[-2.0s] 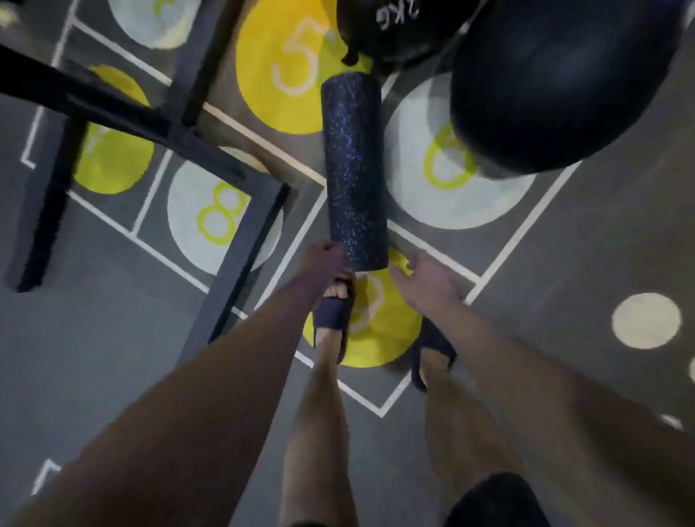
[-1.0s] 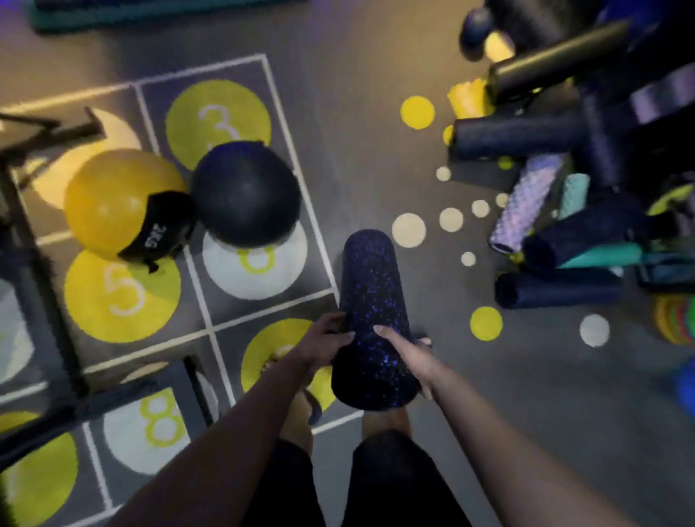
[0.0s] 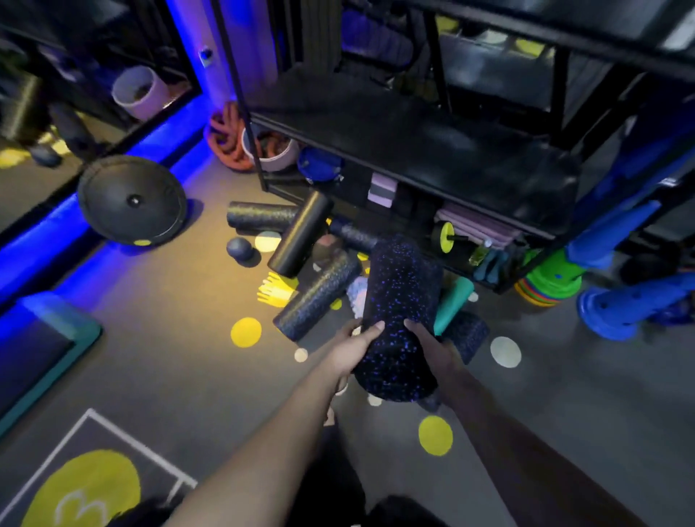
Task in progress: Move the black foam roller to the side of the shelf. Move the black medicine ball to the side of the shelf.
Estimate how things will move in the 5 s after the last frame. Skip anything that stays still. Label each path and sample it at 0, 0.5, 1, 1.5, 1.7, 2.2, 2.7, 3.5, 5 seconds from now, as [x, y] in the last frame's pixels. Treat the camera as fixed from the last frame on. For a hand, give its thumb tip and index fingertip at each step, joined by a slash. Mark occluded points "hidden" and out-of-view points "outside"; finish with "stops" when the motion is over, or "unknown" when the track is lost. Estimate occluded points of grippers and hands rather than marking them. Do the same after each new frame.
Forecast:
black foam roller with blue speckles: [400, 321] [387, 260] [358, 328] stops
black medicine ball: [147, 516] [147, 516] [147, 516] [147, 516] [147, 516] [147, 516] outside [146, 511] [179, 246]
left hand: [387, 323]/[377, 327] [361, 243]/[359, 239] [369, 235]/[373, 231] [261, 364]/[282, 372] [156, 525]/[182, 513] outside outside outside [161, 271]/[165, 262]
right hand: [405, 325]/[410, 335] [437, 254]/[435, 248] [436, 241]/[430, 236] [337, 337]/[356, 351] [266, 413]/[293, 423] outside outside [137, 444]/[156, 452] [193, 261]/[189, 250]

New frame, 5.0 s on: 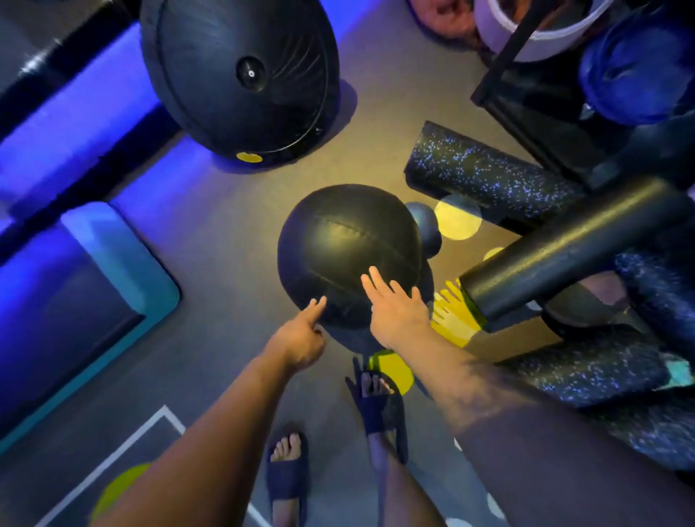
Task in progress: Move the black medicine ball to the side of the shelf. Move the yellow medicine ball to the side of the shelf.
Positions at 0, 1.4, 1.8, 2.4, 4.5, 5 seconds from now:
yellow 2 kg medicine ball: outside outside outside outside [327, 401] [298, 369]
left hand: [316, 330]/[320, 295] outside outside outside [279, 509]/[317, 490] outside
right hand: [376, 308]/[367, 271] outside outside outside [348, 514]/[342, 501] outside

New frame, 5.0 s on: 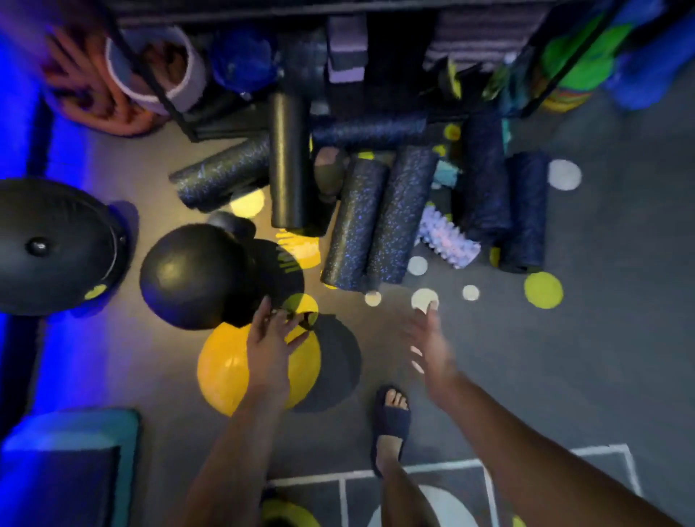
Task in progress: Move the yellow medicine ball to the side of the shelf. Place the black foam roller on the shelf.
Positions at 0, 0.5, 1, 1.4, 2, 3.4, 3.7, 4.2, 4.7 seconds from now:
black foam roller with blue speckles: [402, 215] [402, 215] [402, 215] [409, 204] [492, 105] outside outside outside outside
left hand: [281, 323]/[269, 303] [435, 155]/[437, 164] [402, 129]/[395, 125] [411, 164]/[392, 175] [478, 11]/[468, 26] outside outside outside outside
right hand: [430, 304]/[402, 318] [580, 211]/[561, 225] [453, 132]/[461, 139] [415, 148]/[442, 156] outside/[513, 11] outside outside outside outside

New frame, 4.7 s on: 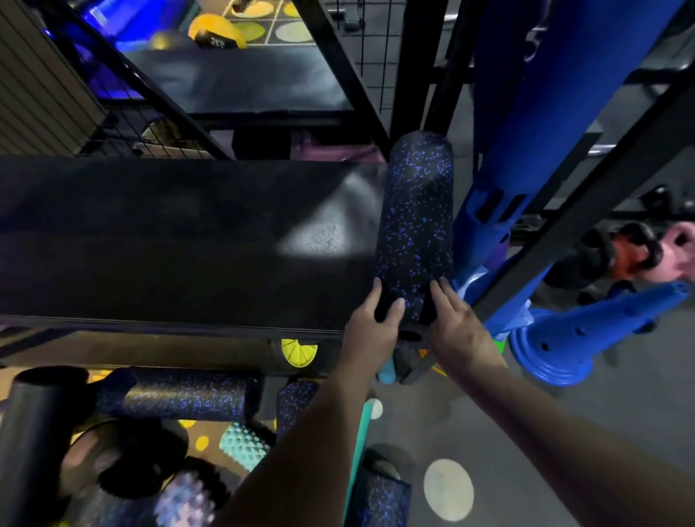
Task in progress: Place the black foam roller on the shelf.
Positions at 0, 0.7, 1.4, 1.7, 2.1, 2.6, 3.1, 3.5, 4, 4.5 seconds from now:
black foam roller with blue speckles: [416, 234] [416, 229] [416, 229] [416, 229] [416, 229] [416, 229] [405, 221] [388, 214] [414, 212] [407, 190]
black foam roller with blue speckles: [295, 411] [295, 411] [293, 492] outside [17, 458] [288, 217] [332, 219] [320, 219] [344, 212] [315, 235]
left hand: [401, 300]/[377, 278] outside/[251, 507] [294, 519]/outside outside outside [307, 297]/[267, 285] [343, 273]/[295, 258] [344, 265]/[291, 266] [361, 267]/[300, 245] [268, 365]/[271, 369]
right hand: [440, 319]/[440, 286] [375, 456]/[382, 426] outside outside outside/[181, 463] [303, 315]/[329, 280] [380, 304]/[417, 241] [388, 294]/[413, 234] [396, 281]/[434, 237] [338, 386]/[344, 365]

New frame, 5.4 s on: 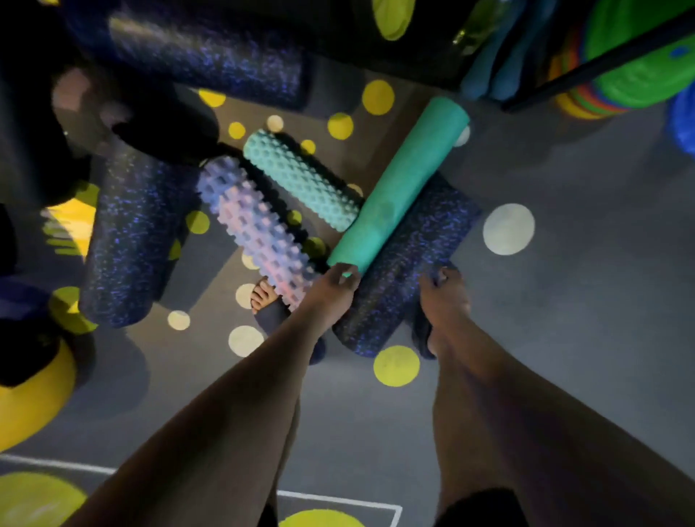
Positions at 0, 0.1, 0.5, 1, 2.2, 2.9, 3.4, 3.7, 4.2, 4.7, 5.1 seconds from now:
black foam roller with blue speckles: [407, 266] [407, 266] [412, 265] [474, 239] hidden hidden hidden hidden hidden hidden hidden
left hand: [354, 277]/[358, 273] [388, 266]/[387, 264] [396, 265]/[379, 264] [499, 226]/[414, 241] unknown
right hand: [419, 271]/[434, 277] [456, 275]/[468, 287] [420, 268]/[420, 273] [518, 245]/[535, 208] unknown

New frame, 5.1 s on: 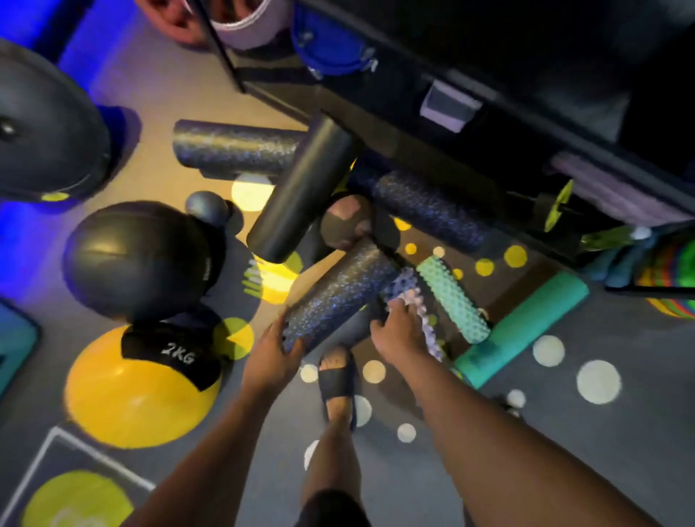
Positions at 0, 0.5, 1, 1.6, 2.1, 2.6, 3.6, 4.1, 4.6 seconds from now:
black foam roller with blue speckles: [339, 296] [332, 296] [354, 287] [545, 152] outside outside outside outside outside
left hand: [306, 337]/[285, 308] [334, 331]/[307, 287] [348, 331]/[322, 273] [575, 138]/[548, 111] outside outside outside outside [491, 151]/[485, 120]
right hand: [377, 322]/[390, 305] [372, 326]/[376, 312] [372, 332]/[380, 318] [642, 156]/[642, 151] outside outside outside outside [573, 211]/[593, 185]

